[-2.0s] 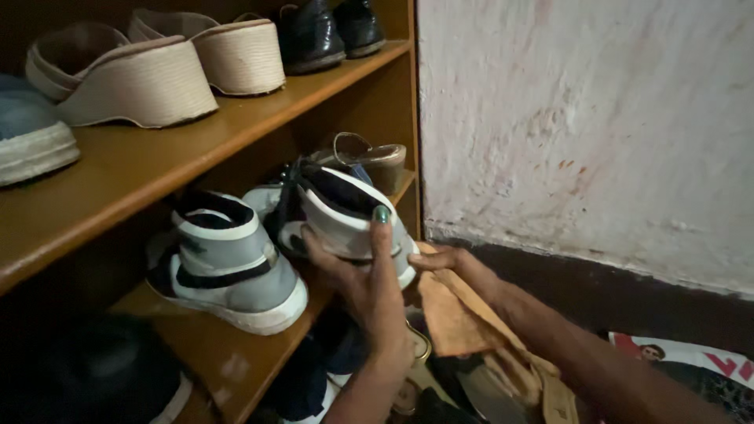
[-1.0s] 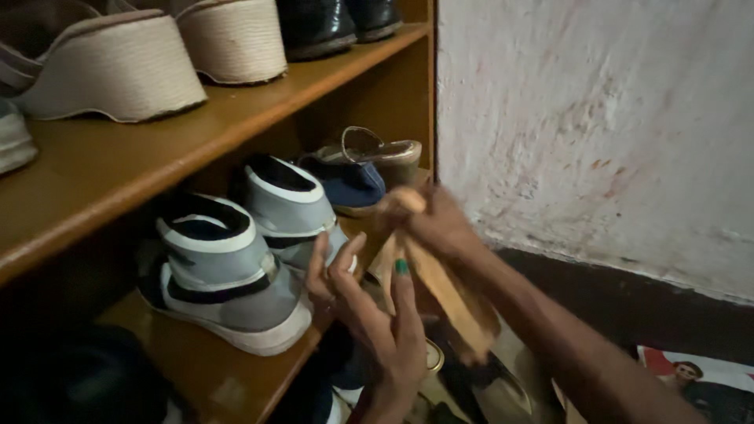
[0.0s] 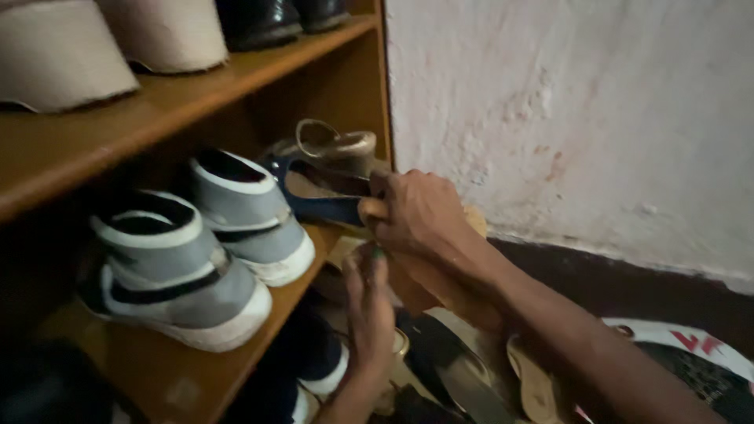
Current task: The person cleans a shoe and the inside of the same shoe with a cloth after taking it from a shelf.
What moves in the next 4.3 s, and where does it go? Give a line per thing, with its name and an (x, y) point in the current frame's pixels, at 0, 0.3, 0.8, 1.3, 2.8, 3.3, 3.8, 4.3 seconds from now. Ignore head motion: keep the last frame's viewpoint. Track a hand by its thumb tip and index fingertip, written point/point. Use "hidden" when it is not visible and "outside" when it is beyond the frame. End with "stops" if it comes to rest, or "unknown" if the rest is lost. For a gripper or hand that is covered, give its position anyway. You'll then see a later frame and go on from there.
orange cleaning cloth: (438, 273) (520, 295) outside outside outside outside outside outside
navy flat shoe with three pearls: (323, 194) (429, 182) (658, 227) outside outside outside (749, 56) outside
left hand: (375, 260)/(370, 247) (390, 217)/(423, 206) (559, 203)/(586, 197) (698, 149)/(688, 177) (641, 45)/(707, 58) outside (628, 21)/(695, 38) (701, 23)/outside
right hand: (372, 214)/(382, 193) (477, 212)/(485, 193) outside/(710, 331) outside outside outside (752, 164)/(748, 93) outside

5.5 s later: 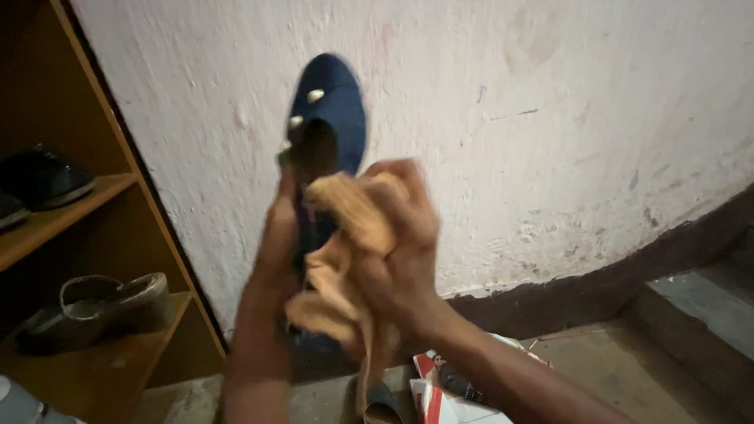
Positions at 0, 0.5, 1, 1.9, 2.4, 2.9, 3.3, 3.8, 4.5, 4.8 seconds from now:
orange cleaning cloth: (342, 257) (383, 186) (370, 213) (365, 291) (341, 259) (402, 192) (369, 277) (340, 287) (384, 377) outside
navy flat shoe with three pearls: (323, 177) (351, 195) (341, 200) (312, 210) (328, 188) (360, 185) (332, 227) (319, 391) outside (352, 406)
left hand: (280, 156)/(342, 165) (311, 165)/(372, 165) (315, 177)/(363, 178) (292, 177)/(340, 185) (343, 189)/(354, 175) (364, 186)/(355, 168) (352, 225)/(343, 218) (405, 311)/(393, 306) (423, 419)/(407, 400) outside/(400, 401)
right hand: (330, 221)/(322, 196) (411, 158)/(396, 129) (392, 155)/(389, 131) (356, 246)/(335, 231) (354, 213)/(348, 182) (416, 123)/(418, 114) (377, 252)/(363, 227) (363, 238)/(359, 214) (400, 337)/(396, 310) (395, 422)/(392, 402)

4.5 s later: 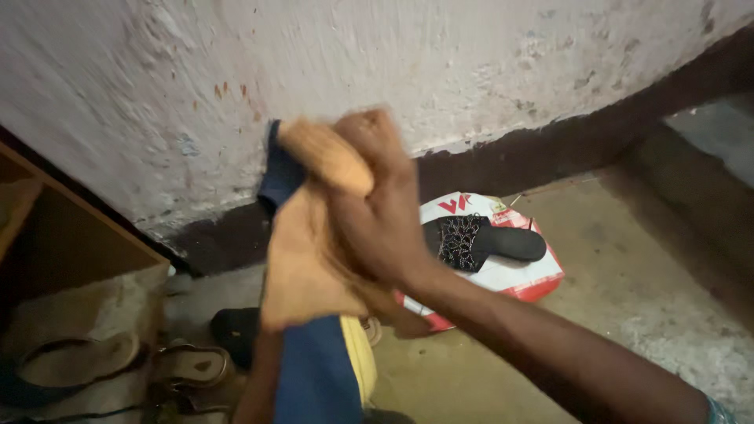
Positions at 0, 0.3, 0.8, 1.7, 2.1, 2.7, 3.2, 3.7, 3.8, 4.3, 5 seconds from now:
orange cleaning cloth: (309, 230) (341, 297) (291, 284) (328, 284) (330, 220) (412, 299) (593, 305) (669, 246) (664, 234) (633, 214) (663, 98)
navy flat shoe with three pearls: (309, 300) (303, 263) (272, 251) (300, 246) (309, 266) (315, 261) (527, 209) (624, 135) (640, 122) (606, 115) (602, 173)
left hand: (390, 268)/(373, 250) (382, 275)/(363, 252) (334, 276)/(315, 249) (300, 264)/(278, 235) (306, 251)/(281, 226) (305, 247)/(259, 235) (521, 214)/(477, 152) (600, 224)/(606, 194) (568, 192)/(586, 186) (605, 130)/(596, 91) (573, 100)/(621, 82)
right hand: (329, 172)/(319, 131) (335, 281)/(328, 258) (286, 301)/(269, 264) (320, 264)/(317, 240) (339, 212)/(324, 175) (410, 265)/(400, 246) (578, 259)/(571, 220) (682, 185)/(706, 155) (672, 200)/(694, 157) (613, 215)/(628, 179) (631, 113)/(653, 66)

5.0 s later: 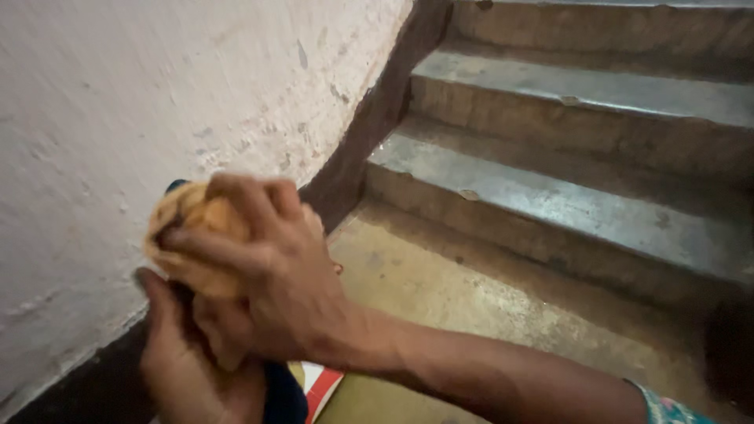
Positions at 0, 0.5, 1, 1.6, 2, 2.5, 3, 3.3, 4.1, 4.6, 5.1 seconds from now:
orange cleaning cloth: (203, 247) (254, 168) (236, 311) (191, 281) (210, 179) (171, 196) (228, 207) (309, 180) (238, 196) (180, 217) (202, 268)
navy flat shoe with three pearls: (224, 309) (247, 277) (188, 266) (158, 261) (169, 254) (193, 289) (199, 277) (202, 275) (122, 262) (153, 263) (149, 243)
left hand: (132, 280)/(199, 226) (184, 279)/(255, 232) (41, 298)/(203, 223) outside/(164, 196) (26, 208)/(168, 169) (20, 226)/(183, 189) (92, 242)/(236, 210) (66, 260)/(223, 202) (149, 272)/(110, 238) outside/(163, 194) outside/(149, 162)
right hand: (187, 269)/(166, 234) (250, 180)/(229, 157) (248, 345)/(223, 307) (190, 319)/(176, 277) (225, 134)/(218, 95) (201, 229)/(167, 176) (246, 203)/(221, 169) (304, 109)/(274, 110) (196, 114)/(172, 97) (174, 181)/(153, 140) (172, 232)/(154, 198)

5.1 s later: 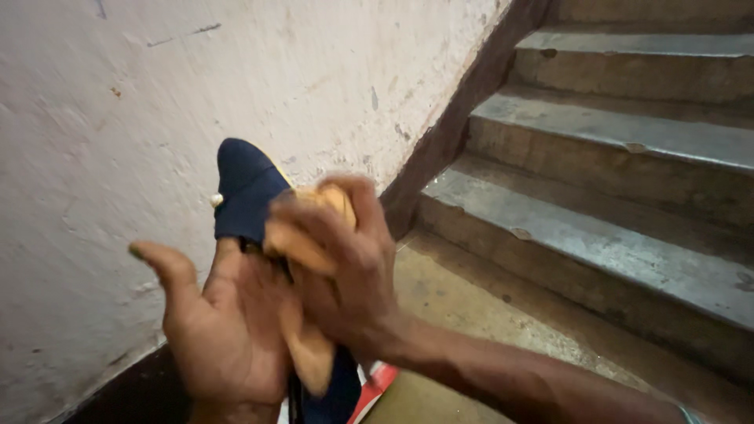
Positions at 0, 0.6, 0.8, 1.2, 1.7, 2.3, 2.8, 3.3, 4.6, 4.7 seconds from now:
orange cleaning cloth: (304, 271) (306, 356) (340, 314) (286, 285) (234, 241) (350, 372) (339, 285) (312, 320) (289, 184) (277, 231)
navy flat shoe with three pearls: (266, 247) (235, 263) (244, 276) (267, 244) (285, 348) (260, 269) (272, 238) (262, 251) (311, 291) (262, 252)
left hand: (138, 254)/(277, 186) (73, 281)/(208, 199) (88, 261)/(223, 201) (173, 238)/(294, 211) (114, 265)/(262, 202) (94, 264)/(241, 204) (202, 257)/(273, 202) (212, 266)/(270, 246) (138, 272)/(295, 204) (109, 289)/(256, 243)
right hand: (284, 240)/(279, 213) (322, 407)/(293, 369) (346, 314)/(336, 264) (258, 276)/(252, 238) (203, 224)/(203, 167) (338, 409)/(329, 375) (301, 264)/(312, 204) (304, 347)/(294, 294) (306, 126)/(299, 100) (278, 238)/(275, 214)

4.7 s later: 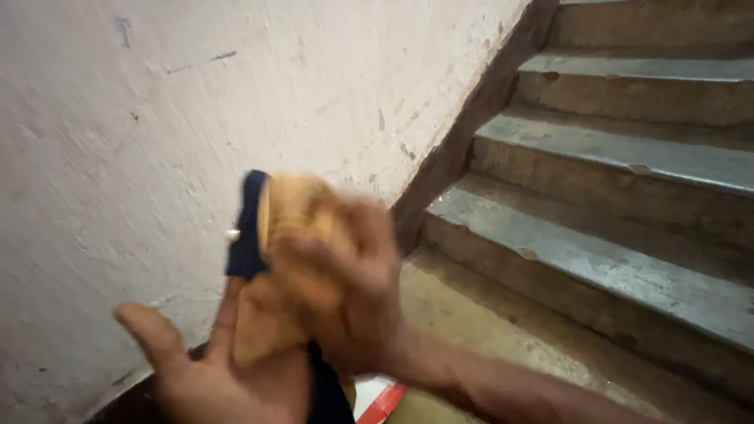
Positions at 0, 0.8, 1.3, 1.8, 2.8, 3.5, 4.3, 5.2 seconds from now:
orange cleaning cloth: (286, 259) (429, 324) (336, 277) (329, 338) (310, 304) (321, 373) (283, 306) (353, 251)
navy flat shoe with three pearls: (269, 277) (284, 303) (324, 329) (289, 276) (277, 257) (269, 280) (245, 333) (251, 335)
left hand: (121, 316)/(263, 267) (171, 292)/(264, 242) (232, 282)/(328, 244) (148, 310)/(288, 233) (164, 302)/(289, 247) (196, 313)/(284, 268) (345, 329)/(332, 319) (332, 339)/(342, 321)
right hand: (287, 265)/(285, 243) (422, 260)/(404, 270) (297, 250)/(290, 224) (332, 371)/(309, 330) (309, 304)/(302, 280) (324, 399)/(321, 377) (307, 330)/(272, 302) (344, 229)/(333, 211)

